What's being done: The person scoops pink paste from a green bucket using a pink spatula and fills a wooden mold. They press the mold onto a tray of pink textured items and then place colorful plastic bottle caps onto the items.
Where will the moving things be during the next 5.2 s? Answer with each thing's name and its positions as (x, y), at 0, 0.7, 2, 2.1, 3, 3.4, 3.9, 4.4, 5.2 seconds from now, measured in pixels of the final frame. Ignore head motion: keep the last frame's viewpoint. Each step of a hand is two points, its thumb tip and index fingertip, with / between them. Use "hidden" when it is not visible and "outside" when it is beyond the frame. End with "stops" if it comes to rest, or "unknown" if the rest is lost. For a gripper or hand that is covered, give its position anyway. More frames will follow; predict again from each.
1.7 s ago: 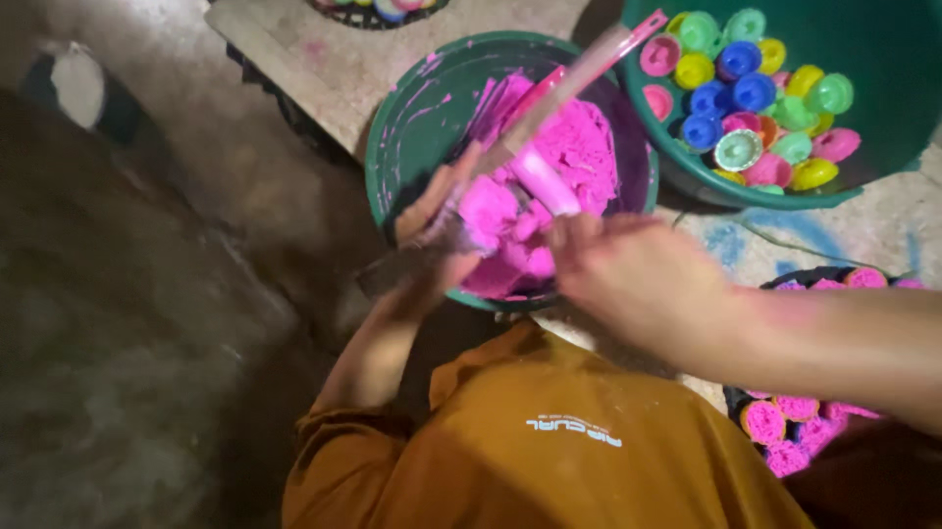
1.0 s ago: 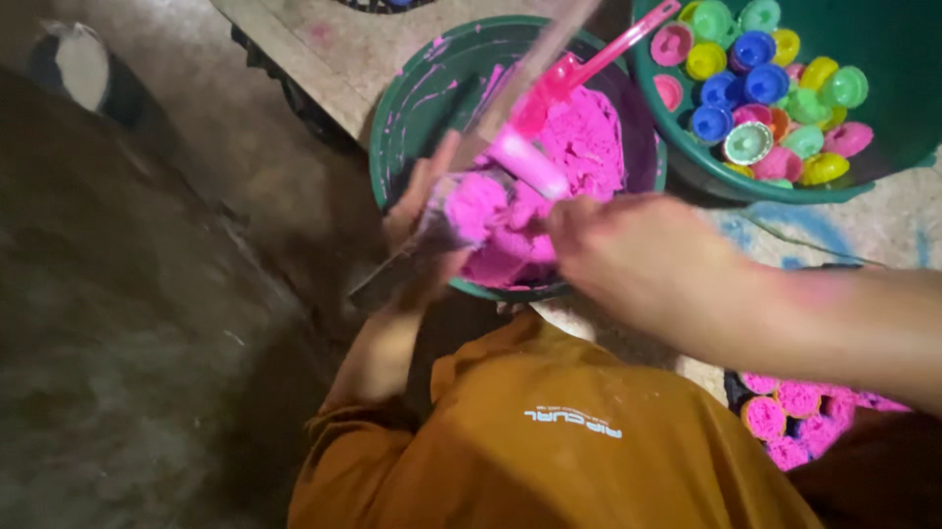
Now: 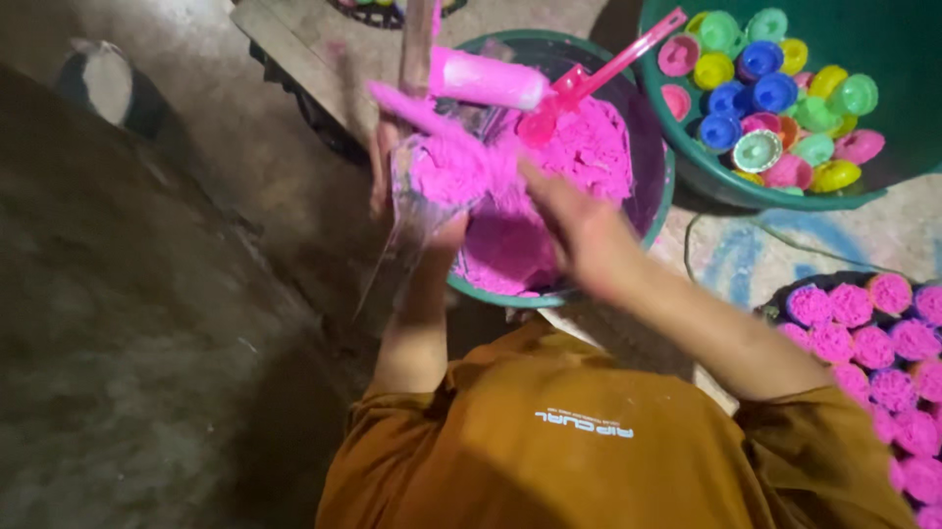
wooden press mold: (434, 165) (415, 121) (884, 519) outside outside outside outside outside outside
wooden-handled paste knife: (464, 140) (491, 222) (554, 215) stops
round tray of pink items: (876, 367) (876, 367) (876, 367) (876, 367) (876, 367) outside outside outside outside
left hand: (459, 162)/(410, 114) (449, 139)/(409, 100) (822, 511)/(868, 487) outside (684, 356)/(682, 340) (693, 340)/(692, 326) (799, 249)/(807, 267) outside outside
right hand: (547, 224)/(522, 157) (549, 251)/(532, 218) outside outside outside outside outside outside outside

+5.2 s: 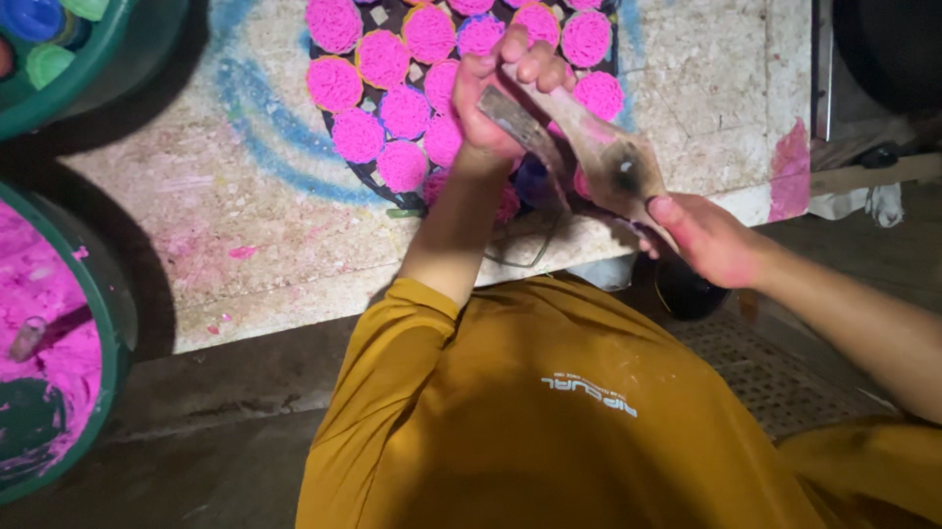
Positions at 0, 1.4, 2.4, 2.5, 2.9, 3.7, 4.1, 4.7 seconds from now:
wooden press mold: (603, 162) (613, 145) (568, 133) (560, 106) (519, 120) (542, 86) (576, 51) (678, 82)
left hand: (486, 56)/(507, 60) (500, 11)/(531, 21) (369, 17)/(448, 16) (376, 6)/(430, 26) (355, 22)/(402, 53) outside/(445, 3) (473, 139)/(443, 76) (270, 297)/(210, 259)
right hand: (658, 201)/(641, 238) (656, 182)/(653, 221) (613, 148)/(601, 202) (606, 129)/(617, 183) (564, 146)/(580, 176) (592, 117)/(610, 150) (624, 111)/(618, 139) (666, 150)/(707, 156)

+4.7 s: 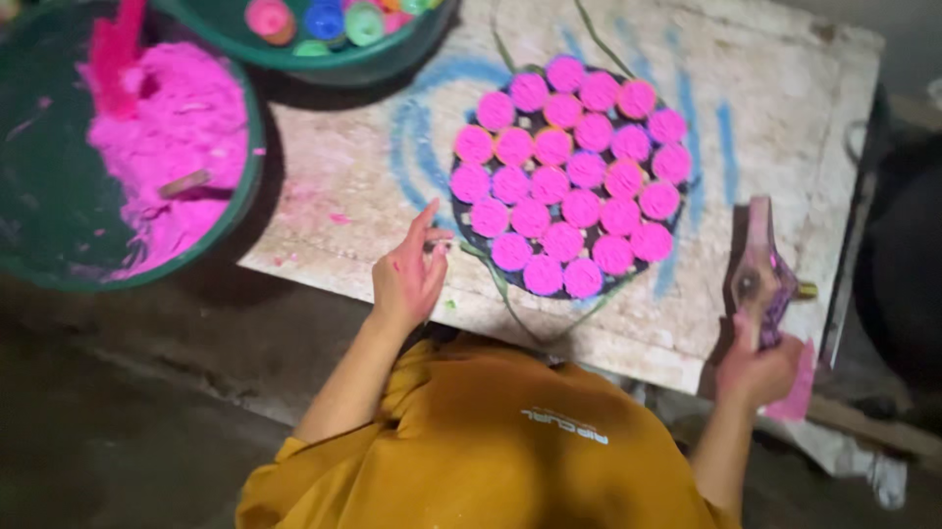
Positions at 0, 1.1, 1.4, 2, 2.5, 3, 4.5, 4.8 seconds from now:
wooden press mold: (758, 282) (722, 274) stops
green plastic cap: hidden hidden hidden outside (480, 80) (484, 152) stops
blue plastic cap: hidden hidden hidden outside (501, 28) (504, 91) (498, 111) (498, 111)
orange plastic cap: hidden hidden hidden hidden (512, 92) hidden (537, 89) (537, 89)
blue plastic cap: hidden hidden hidden hidden outside (392, 122) (586, 101) (581, 85)
yellow plastic cap: hidden hidden hidden hidden outside (396, 69) (471, 153) (455, 157)
blue plastic cap: hidden hidden hidden hidden outside (386, 128) (452, 176) (437, 188)
yellow plastic cap: hidden hidden hidden hidden outside (384, 138) (442, 175) (431, 187)
blue plastic cap: hidden hidden hidden hidden outside (371, 124) (434, 174) (419, 187)
left hand: (442, 249)/(432, 203) (365, 29)/outside (354, 33)/outside outside (371, 4)/outside (391, 153)/(386, 88) (444, 199)/(475, 148) (430, 218)/(460, 155)
right hand: (736, 322)/(767, 343) outside outside outside (497, 83)/(502, 32) (514, 121)/(509, 90) (595, 97)/(605, 99) (596, 78)/(603, 85)

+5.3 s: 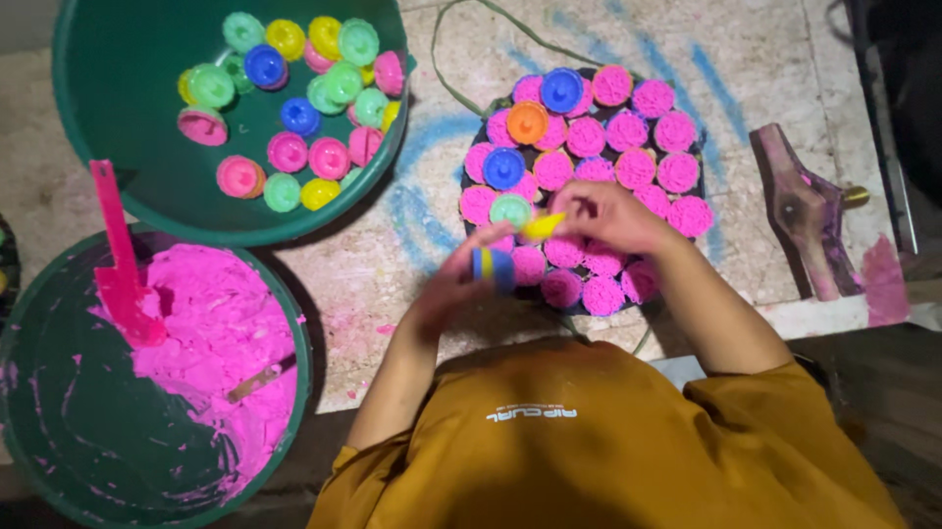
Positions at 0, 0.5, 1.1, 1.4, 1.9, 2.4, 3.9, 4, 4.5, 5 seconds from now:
yellow plastic cap: (543, 225) (542, 187) stops
blue plastic cap: (500, 269) (535, 213) (576, 145) (553, 141) stops
yellow plastic cap: (487, 266) (533, 210) (575, 144) (625, 90) (595, 94) stops
blue plastic cap: (478, 264) (530, 209) (578, 141) (631, 85) (618, 142) (601, 134) stops
pink plastic cap: hidden hidden hidden hidden hidden hidden hidden (350, 130) (522, 188) (507, 241)
pink plastic cap: hidden hidden hidden hidden hidden hidden hidden hidden (534, 184) (550, 231)
pink plastic cap: hidden hidden hidden hidden hidden hidden hidden hidden (542, 181) (556, 227)
left hand: (497, 286)/(506, 229) (528, 206)/(520, 180) (522, 114)/(518, 110) (527, 116)/(518, 105) (480, 189)/(471, 170) (413, 271)/(400, 250) (366, 189)/(354, 146) (367, 191)/(364, 168) (330, 168)/(312, 127) (365, 120)/(351, 103)
right hand: (555, 234)/(553, 223) (556, 216)/(547, 189) (584, 138)/(589, 124) (640, 83)/(644, 76) (631, 131)/(640, 122) (567, 150)/(559, 142) (385, 174)/(381, 168) (374, 156)/(364, 150) (526, 209)/(511, 169) (539, 250)/(550, 221)

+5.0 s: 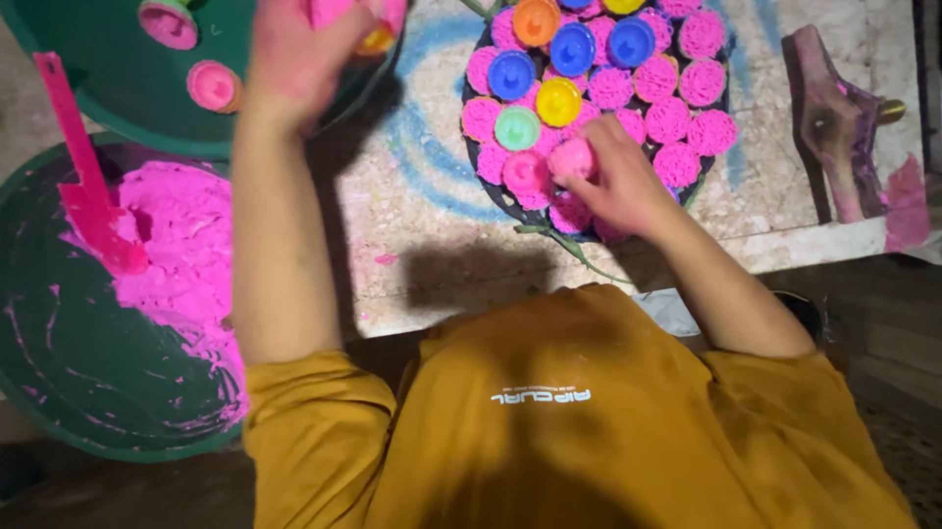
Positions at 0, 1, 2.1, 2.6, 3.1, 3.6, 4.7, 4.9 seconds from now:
pink plastic cap: (571, 159) (557, 189) stops
pink plastic cap: (341, 15) (529, 155) (596, 216) stops
pink plastic cap: (333, 12) (522, 159) (626, 160) (635, 157) (608, 172) hidden (605, 167) (605, 167)
yellow plastic cap: (374, 40) hidden (637, 174) (638, 204) stops
left hand: (365, 21)/(346, 0) (553, 173)/(547, 126) (629, 188)/(656, 130) (635, 186)/(660, 105) (522, 175)/(525, 158) (509, 168)/(510, 170) outside outside
right hand: (562, 179)/(575, 145) (579, 134)/(594, 109) (657, 167)/(654, 156) (659, 159)/(663, 140) (620, 157)/(623, 137) (567, 152)/(566, 140) (490, 44)/(482, 14) outside

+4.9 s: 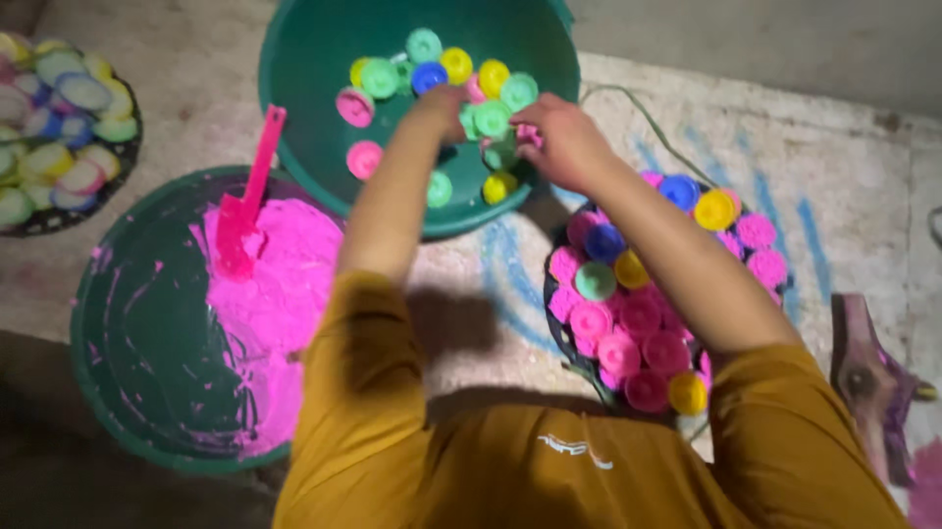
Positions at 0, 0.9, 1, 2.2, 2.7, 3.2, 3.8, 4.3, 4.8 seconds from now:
green plastic cap: hidden (528, 109) (581, 127) (753, 203) (761, 217) stops
green plastic cap: hidden (530, 102) (588, 119) hidden (669, 282) (672, 294) stops
green plastic cap: hidden (488, 131) (483, 96) (484, 308) (532, 302) (619, 363) (740, 255) stops
blue plastic cap: hidden hidden (462, 146) (557, 341) (604, 341) (684, 426) (736, 447) (730, 454) (847, 340)
left hand: (466, 134)/(475, 102) (480, 128)/(469, 87) (487, 128)/(481, 74) (541, 342)/(541, 299) (593, 339)/(599, 300) (665, 401)/(688, 371) (738, 265)/(750, 257) (739, 250)/(733, 251) (776, 259)/(777, 245)
right hand: (519, 154)/(509, 123) (518, 134)/(517, 103) (574, 161)/(580, 131) (761, 234)/(775, 219) (705, 316)/(705, 304) (702, 395)/(697, 377) (805, 304)/(804, 289) (732, 447)/(737, 431) (868, 338)/(872, 335)

